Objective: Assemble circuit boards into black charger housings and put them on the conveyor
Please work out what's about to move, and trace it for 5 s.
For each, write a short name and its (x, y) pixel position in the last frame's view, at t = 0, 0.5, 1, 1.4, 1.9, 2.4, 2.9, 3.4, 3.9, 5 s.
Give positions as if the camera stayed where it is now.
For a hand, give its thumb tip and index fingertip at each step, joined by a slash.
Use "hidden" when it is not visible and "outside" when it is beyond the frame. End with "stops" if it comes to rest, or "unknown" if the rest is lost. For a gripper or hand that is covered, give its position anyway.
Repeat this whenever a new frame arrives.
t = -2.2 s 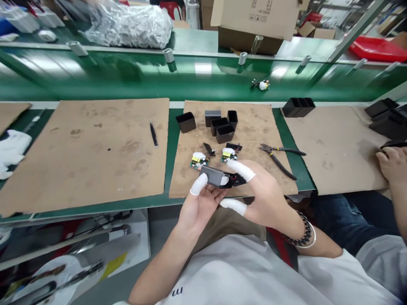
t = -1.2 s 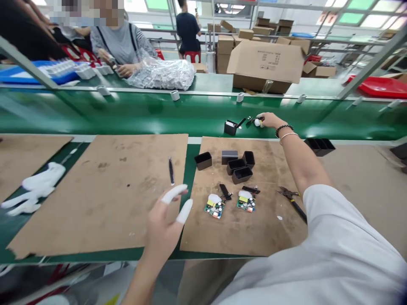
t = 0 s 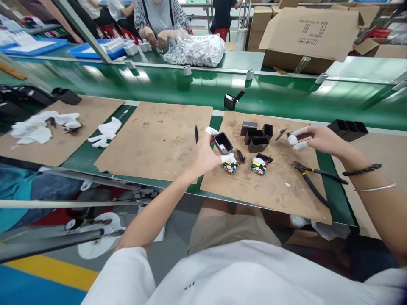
green circuit board with plug cap: (294, 140) (306, 167) (275, 187) (276, 203) (276, 203) (276, 203) (262, 192) (265, 198) (265, 199) hidden
black charger housing: (223, 143) (252, 187) (255, 187) (259, 196) (261, 198) (261, 199) (253, 191) (254, 196) (255, 195) (261, 196)
left hand: (234, 156)/(221, 139) (257, 189)/(247, 185) (259, 201)/(257, 173) (264, 207)/(270, 181) (276, 215)/(276, 183) (272, 215)/(277, 186) (264, 206)/(266, 178) (266, 210)/(268, 182) (263, 206)/(270, 185) (262, 212)/(264, 188)
right hand: (294, 146)/(293, 140) (304, 172)/(296, 165) (265, 198)/(280, 182) (273, 211)/(285, 196) unknown

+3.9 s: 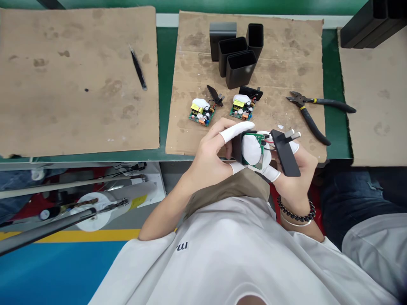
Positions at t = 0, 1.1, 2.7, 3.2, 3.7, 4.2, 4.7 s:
black charger housing: (238, 147) (246, 147) hidden (241, 140) (247, 138) stops
left hand: (251, 159)/(259, 128) (250, 166)/(252, 136) (216, 155)/(202, 127) (233, 159)/(226, 128) (245, 151)/(240, 125) (246, 152)/(238, 126) (252, 160)/(237, 127)
right hand: (250, 163)/(259, 142) (245, 165)/(253, 120) unknown

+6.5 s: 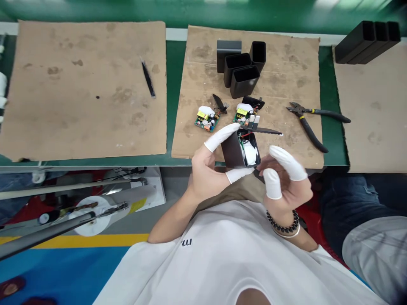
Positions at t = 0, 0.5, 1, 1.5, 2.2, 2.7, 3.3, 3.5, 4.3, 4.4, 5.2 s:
black charger housing: hidden (241, 152) hidden (259, 112) hidden hidden hidden hidden hidden hidden hidden
black charger housing: (258, 54) (258, 54) (258, 54) (258, 54) (258, 54) (248, 147) (222, 162) (223, 160) (232, 149) (233, 148) (234, 153)
green circuit board with plug cap: (245, 115) (245, 115) (245, 115) (245, 115) (245, 115) (245, 115) (242, 113) (242, 110) (275, 134) (274, 141) (262, 166)
left hand: (253, 173)/(237, 126) (249, 150)/(243, 114) (270, 155)/(255, 91) (235, 150)/(219, 108) (222, 148)/(236, 128) (249, 165)/(232, 119) (232, 166)/(219, 139) (233, 166)/(221, 138) (250, 165)/(234, 126) (252, 164)/(236, 124) (259, 161)/(250, 118)
right hand: (261, 167)/(264, 148) (248, 152)/(248, 148) (258, 147)/(249, 151) (256, 120)/(252, 92) (270, 47)/outside (260, 151)/(241, 112) (237, 122)/(239, 87) (251, 112)/(246, 91) (279, 143)/(276, 130) (276, 151)/(271, 135) (261, 180)/(256, 145)

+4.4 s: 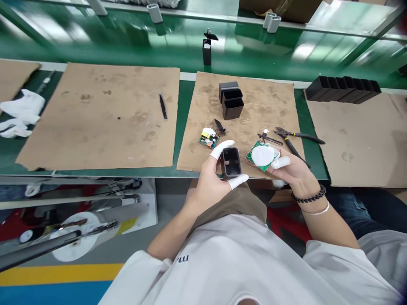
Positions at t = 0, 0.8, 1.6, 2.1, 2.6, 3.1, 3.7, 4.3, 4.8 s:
black charger housing: (231, 162) (231, 165) (231, 166) (232, 172) (231, 169) (230, 167) (238, 158) (252, 152) (246, 161)
green circuit board with plug cap: (263, 156) (251, 171) (246, 170) (245, 178) (241, 172) (237, 163) (238, 155) hidden hidden
left hand: (246, 175)/(233, 143) (251, 172)/(243, 139) (255, 173)/(244, 140) (257, 180)/(241, 144) (254, 183)/(239, 143) (243, 170)/(234, 144) (238, 166)/(230, 141) (219, 170)/(210, 147) (245, 169)/(242, 147)
right hand: (265, 164)/(261, 152) (251, 182)/(247, 157) (248, 183)/(244, 158) (242, 188)/(243, 162) (239, 183)/(237, 161) (244, 176)/(248, 155) (238, 168)/(240, 155) (249, 162)/(250, 154) (248, 166)/(256, 147)

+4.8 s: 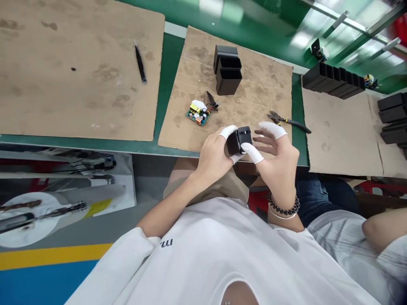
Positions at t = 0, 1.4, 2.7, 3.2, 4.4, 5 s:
black charger housing: (238, 141) (249, 119) (220, 128) (219, 117) (237, 68) outside
green circuit board with plug cap: (369, 81) (369, 81) (369, 81) (369, 81) (369, 81) (293, 50)
left hand: (236, 151)/(236, 127) (232, 152)/(219, 124) (207, 123)/(221, 127) (220, 125)/(222, 127) (237, 129)/(227, 106) (229, 135)/(235, 126)
right hand: (241, 146)/(252, 127) (246, 138)/(254, 131) (242, 143)/(246, 117) (220, 159)/(230, 124) (249, 113)/(244, 97) (256, 16)/outside

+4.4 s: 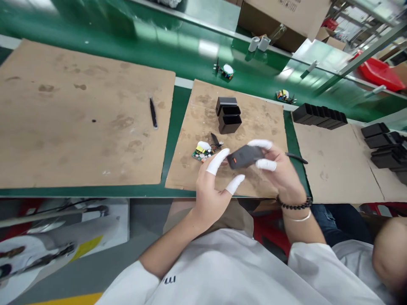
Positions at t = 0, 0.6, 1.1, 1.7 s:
black charger housing: (244, 157) (246, 32) stops
green circuit board with plug cap: (283, 96) (268, 90) (262, 87) (260, 130)
green circuit board with plug cap: (227, 72) (227, 72) (227, 72) (186, 55)
left hand: (240, 173)/(230, 153) (231, 173)/(237, 165) (220, 134)/(224, 130) (198, 43)/(193, 37)
right hand: (250, 158)/(244, 142) (248, 73)/(245, 54) (260, 95)/(258, 88) (282, 126)/(272, 123)

